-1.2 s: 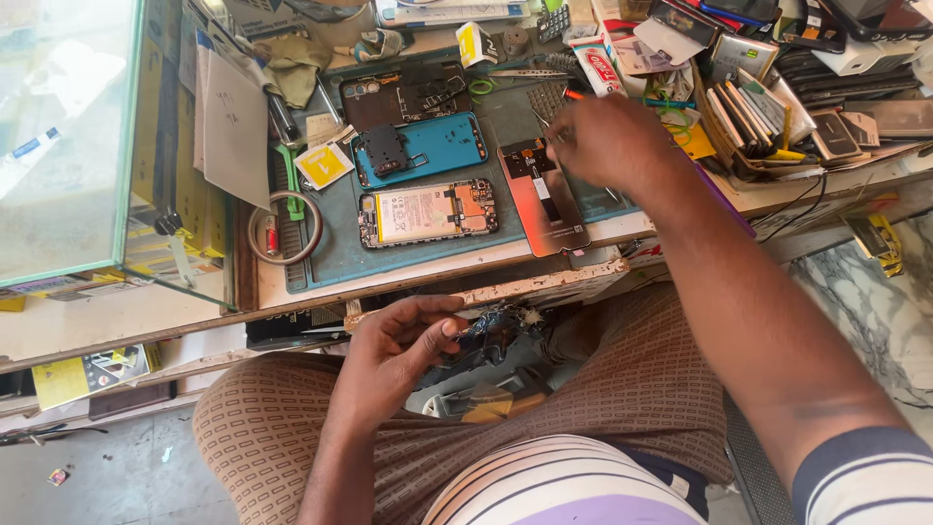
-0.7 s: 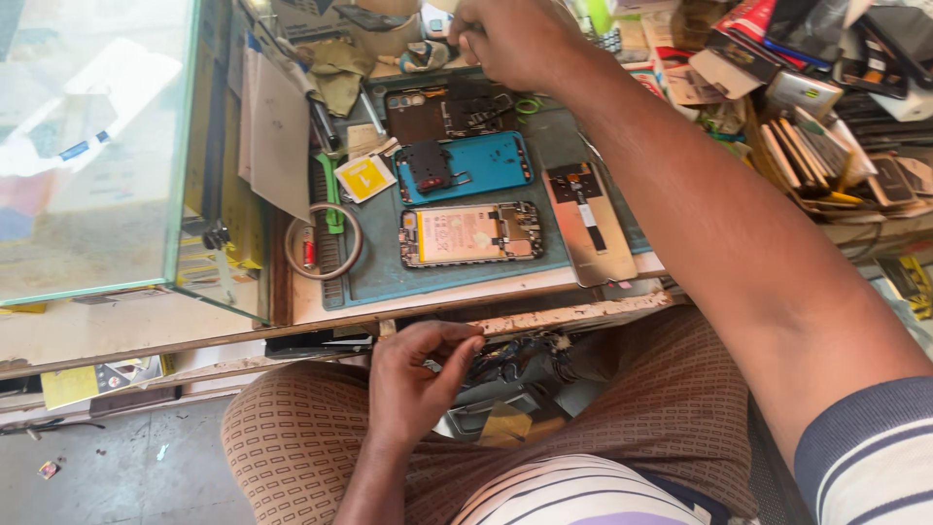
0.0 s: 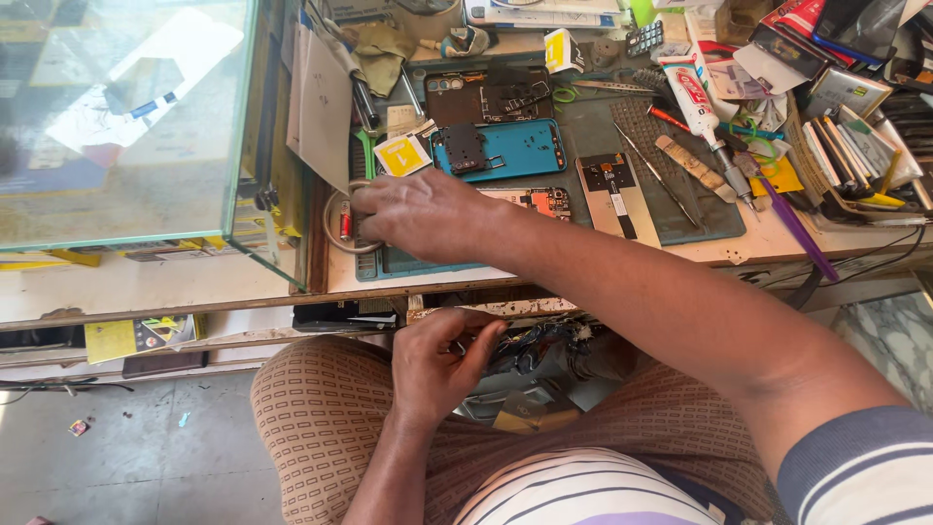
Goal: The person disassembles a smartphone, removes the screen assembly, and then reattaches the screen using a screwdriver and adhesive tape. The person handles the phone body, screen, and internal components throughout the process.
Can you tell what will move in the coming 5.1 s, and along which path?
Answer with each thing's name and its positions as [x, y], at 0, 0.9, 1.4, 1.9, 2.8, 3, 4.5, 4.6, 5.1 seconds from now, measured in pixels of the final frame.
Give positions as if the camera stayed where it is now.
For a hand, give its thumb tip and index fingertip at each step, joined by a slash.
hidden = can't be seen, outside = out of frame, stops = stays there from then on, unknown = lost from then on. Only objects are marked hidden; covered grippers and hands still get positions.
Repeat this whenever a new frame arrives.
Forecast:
thin roll of amber adhesive tape: [354, 219] [530, 336] [546, 365] [568, 370] [561, 367] [560, 379] [545, 352] stops
left hand: [496, 324]/[492, 319] [483, 358]/[501, 341] [543, 388]/[535, 368] [541, 394]/[539, 385] [545, 396]/[545, 390] [543, 400]/[546, 392] [560, 403]/[569, 366] stops
right hand: [377, 239]/[373, 238] [570, 334]/[558, 315] [573, 362]/[566, 336] [582, 382]/[575, 335] [584, 388]/[576, 345] [574, 386]/[569, 363] [581, 395]/[606, 377] [579, 395]/[611, 378] [582, 399]/[609, 389]

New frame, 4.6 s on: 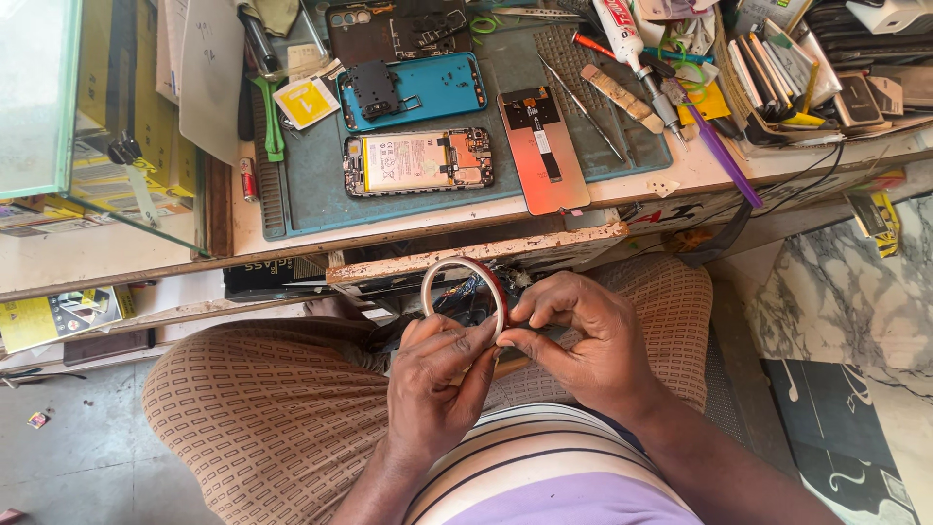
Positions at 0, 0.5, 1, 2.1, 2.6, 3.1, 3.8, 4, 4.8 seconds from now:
right hand: [509, 342]/[538, 322] [511, 347]/[536, 334] [510, 344]/[529, 337] [502, 347]/[532, 332] [509, 345]/[531, 340] [503, 343]/[531, 331] [509, 343]/[528, 338] [507, 343]/[519, 341] [518, 328]/[524, 309]

